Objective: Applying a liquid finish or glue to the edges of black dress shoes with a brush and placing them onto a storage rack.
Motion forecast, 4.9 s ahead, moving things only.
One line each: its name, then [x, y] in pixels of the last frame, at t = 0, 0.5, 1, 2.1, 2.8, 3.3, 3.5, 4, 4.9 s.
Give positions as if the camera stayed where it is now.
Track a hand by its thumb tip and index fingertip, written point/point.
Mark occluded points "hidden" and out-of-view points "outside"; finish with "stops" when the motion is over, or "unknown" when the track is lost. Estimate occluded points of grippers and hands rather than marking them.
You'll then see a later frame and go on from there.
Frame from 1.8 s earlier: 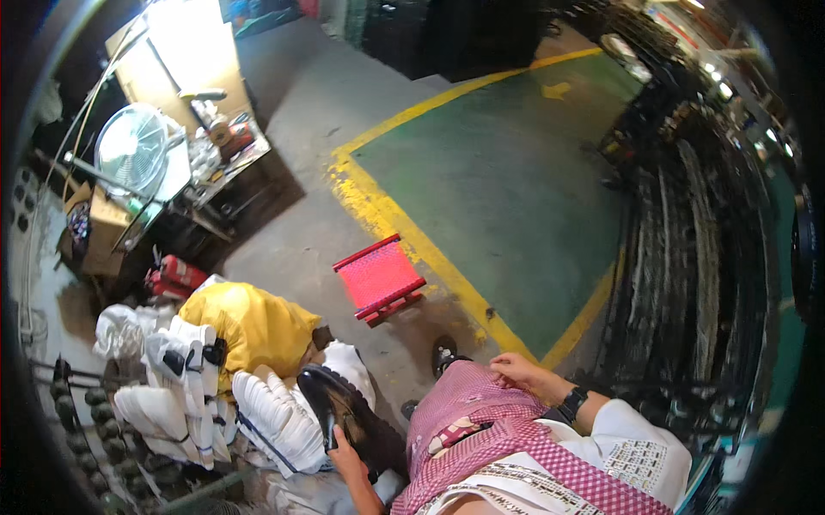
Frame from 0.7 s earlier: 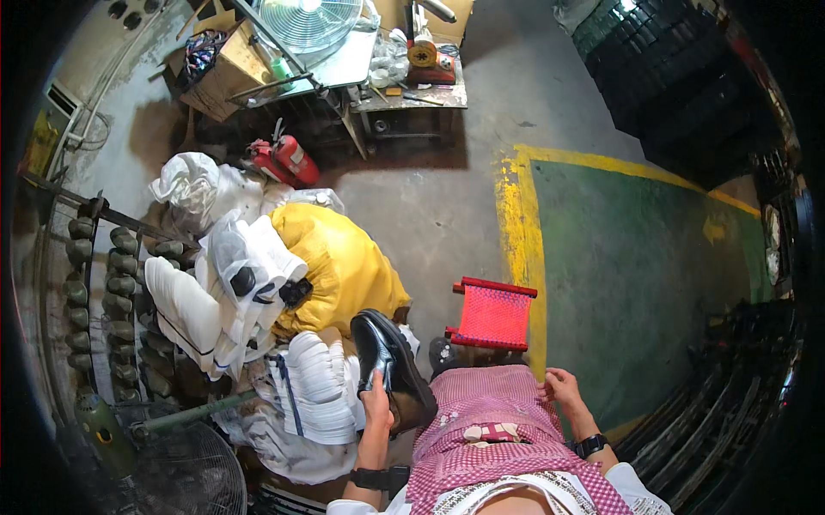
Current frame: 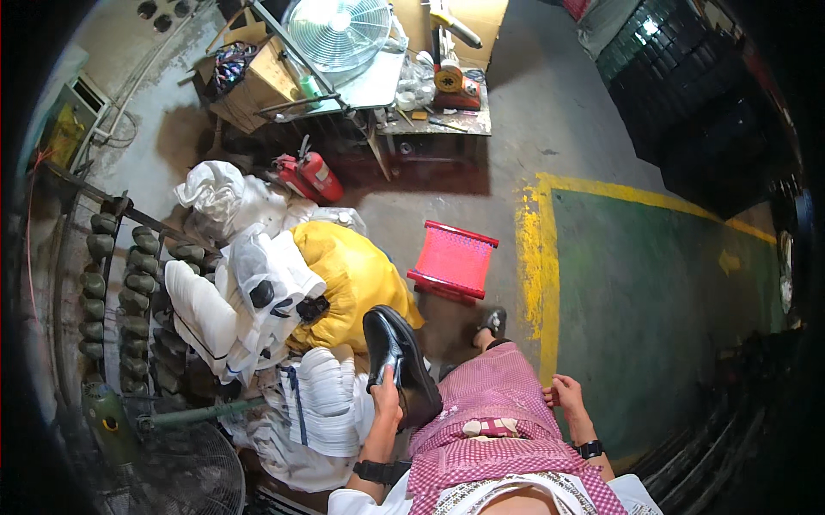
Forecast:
black dress shoe: [400, 364] [433, 336] [511, 282] [505, 258] [512, 236] [509, 228] [511, 227] [472, 187] [507, 158]
wooden-handled brush: [446, 125] [446, 125] [446, 125] [446, 125] [429, 100] [413, 99] [416, 99] [457, 80] [525, 129]
left hand: [387, 363]/[387, 375] [417, 337]/[412, 352] [507, 284]/[500, 298] [499, 255]/[506, 278] [512, 234]/[524, 251] [510, 225]/[518, 243] [511, 223]/[519, 242] [470, 191]/[473, 204] [502, 168]/[503, 170]
right hand: [556, 380]/[554, 376] [582, 339]/[578, 339] [622, 286]/[617, 288] [474, 142]/[475, 136] [439, 105]/[441, 103] [418, 101]/[422, 101] [425, 98]/[427, 102] [476, 87]/[470, 91] [542, 114]/[536, 118]

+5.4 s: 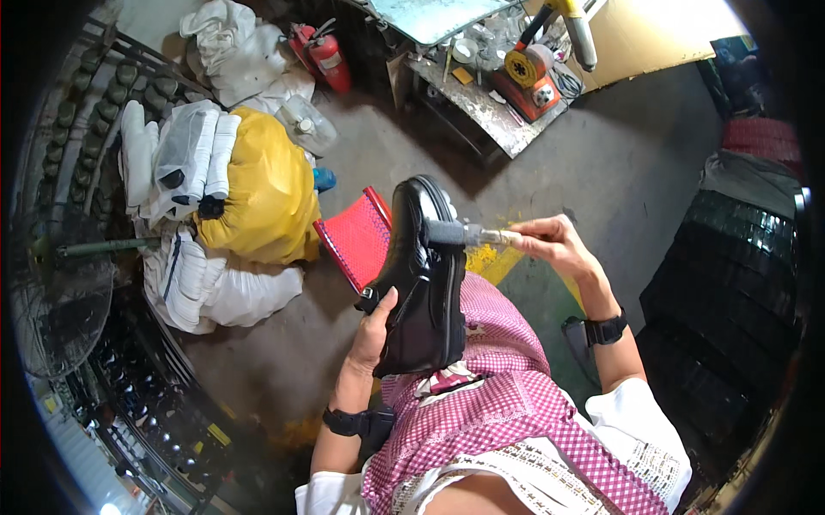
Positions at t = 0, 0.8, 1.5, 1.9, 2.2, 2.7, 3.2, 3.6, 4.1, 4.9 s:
black dress shoe: [420, 277] [396, 303] [396, 317] [371, 352] [350, 408] [280, 474] [243, 440] [236, 451] [236, 480] [185, 467]
wooden-handled brush: [474, 234] [438, 243] [455, 286] [370, 303] [325, 364] [286, 427] [221, 411] [218, 434] [183, 434] [164, 426]
left hand: [392, 292]/[409, 286] [405, 355]/[408, 321] [384, 345]/[395, 324] [365, 387]/[368, 362] [321, 417]/[334, 388] [236, 420]/[241, 393] [253, 456]/[252, 444] [247, 466]/[246, 453] [242, 487]/[247, 477] [196, 469]/[195, 463]
right hand: [516, 247]/[509, 242] [486, 251]/[480, 241] [496, 266]/[485, 255] [415, 292]/[403, 282] [353, 355]/[346, 343] [296, 428]/[294, 418] [220, 406]/[220, 398] [204, 422]/[207, 416] [191, 443]/[191, 438] [168, 435]/[172, 429]

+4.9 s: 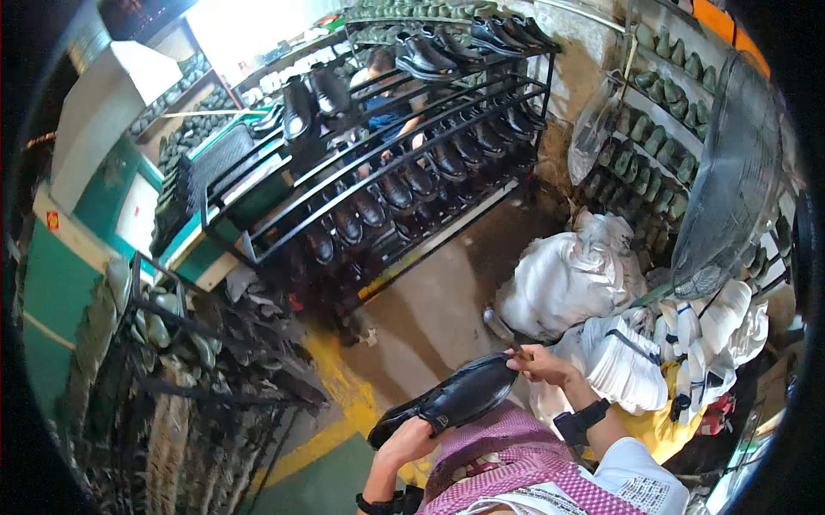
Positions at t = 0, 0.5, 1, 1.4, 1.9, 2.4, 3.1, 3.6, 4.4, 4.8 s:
black dress shoe: [449, 399] [474, 281] [504, 178] [517, 135] [522, 73] [485, 35] [482, 39] [482, 39] hidden hidden
wooden-handled brush: [505, 336] [560, 263] hidden hidden hidden hidden [552, 124] [531, 190] [550, 380] [535, 485]
left hand: [454, 431]/[449, 411] [446, 283]/[445, 273] [367, 163]/[367, 188] [345, 118]/[351, 124] [387, 137]/[400, 139] [407, 238]/[409, 243] [403, 274]/[405, 279] [360, 296]/[362, 301] [503, 273]/[507, 277] [569, 461]/[577, 461]
right hand: [509, 365]/[504, 359] [539, 285]/[528, 286] [557, 229]/[543, 234] [563, 196]/[544, 194] [568, 120]/[557, 121] [513, 50]/[518, 59] [537, 125]/[532, 135] [532, 199]/[521, 197] [536, 396]/[525, 393] [511, 501]/[507, 494]

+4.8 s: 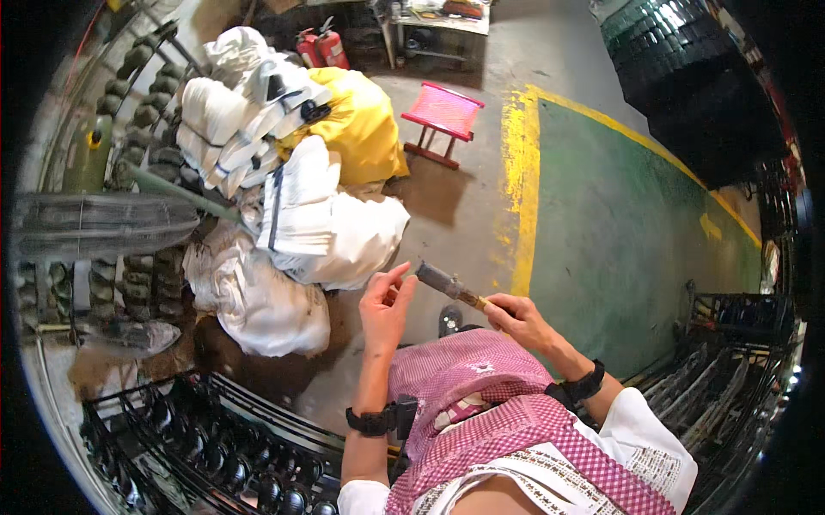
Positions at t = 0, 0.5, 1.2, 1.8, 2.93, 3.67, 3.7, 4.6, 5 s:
wooden-handled brush: [456, 290] [501, 223] [523, 131] [596, 133] [493, 32] [429, 3] [426, 4] [434, 3] outside
left hand: [409, 281]/[405, 267] [442, 179]/[446, 183] [448, 98]/[447, 102] [421, 185]/[420, 195] [451, 166]/[449, 170] [490, 82]/[491, 85] [488, 80]/[490, 83] [482, 76]/[483, 78] [497, 83]/[494, 86]
right hand: [488, 308]/[482, 311] [531, 246]/[522, 246] [545, 142]/[539, 148] [603, 141]/[598, 145] [502, 35]/[500, 40] [432, 6]/[432, 5] [431, 6]/[430, 5] [440, 4]/[438, 4] [452, 2]/[451, 4]

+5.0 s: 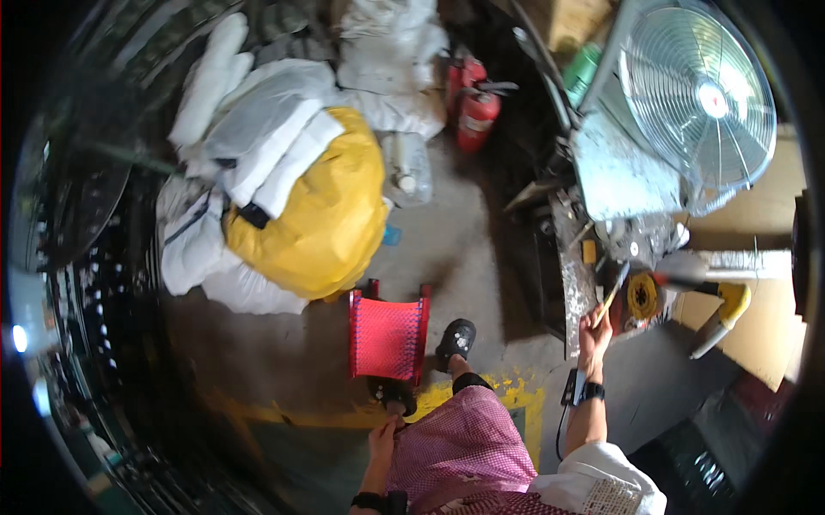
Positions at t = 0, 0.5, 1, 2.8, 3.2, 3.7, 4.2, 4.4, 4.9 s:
wooden-handled brush: [612, 294] [435, 342] [205, 389] [149, 399] [136, 364] [124, 338] [123, 314] [122, 304] [115, 304]
left hand: [391, 425]/[395, 418] [331, 453]/[340, 459] outside unknown
right hand: [607, 307]/[601, 307] [450, 369]/[440, 365] [221, 396]/[221, 402] [150, 396]/[151, 398] [136, 363]/[137, 362] [126, 343]/[128, 343] [125, 318]/[126, 318] [124, 308]/[125, 309] [115, 306]/[117, 307]

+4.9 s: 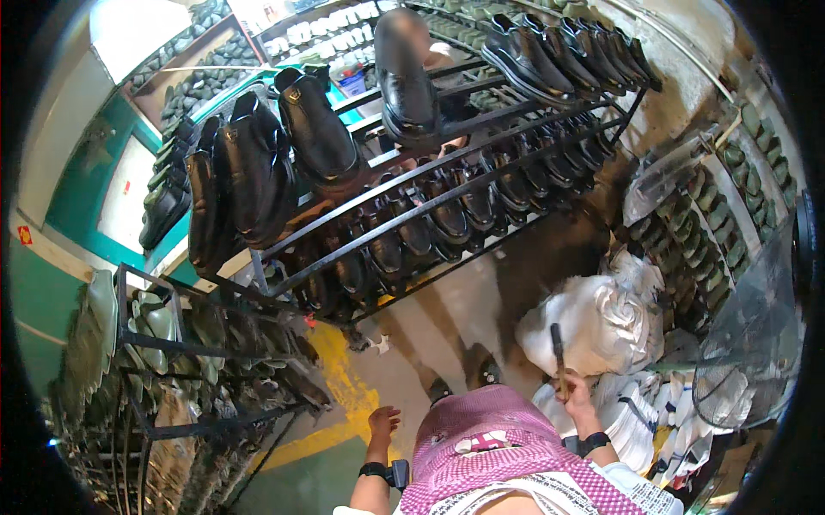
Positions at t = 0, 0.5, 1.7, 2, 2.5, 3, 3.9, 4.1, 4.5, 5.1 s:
wooden-handled brush: [559, 359] [436, 367] [195, 350] [178, 289] [189, 270] [191, 271] [190, 275] [195, 274] stops
black dress shoe: [206, 200] [206, 200] [206, 200] [212, 213] [214, 215] [205, 212] stops
left hand: [384, 407]/[391, 407] [452, 394]/[456, 386] [203, 350]/[207, 342] [183, 284]/[192, 275] [190, 262]/[199, 252] [192, 264]/[202, 255] [192, 270]/[198, 259] [195, 272]/[202, 260] [201, 269]/[208, 259] [201, 269]/[208, 257]
right hand: [569, 373]/[563, 373] [467, 374]/[451, 361] [212, 179]/[200, 171] [202, 184]/[195, 174] [211, 187]/[208, 185] [187, 190]/[196, 183] [194, 179]/[206, 168] [193, 183]/[200, 176] [187, 182]/[208, 159] [203, 182]/[211, 185]

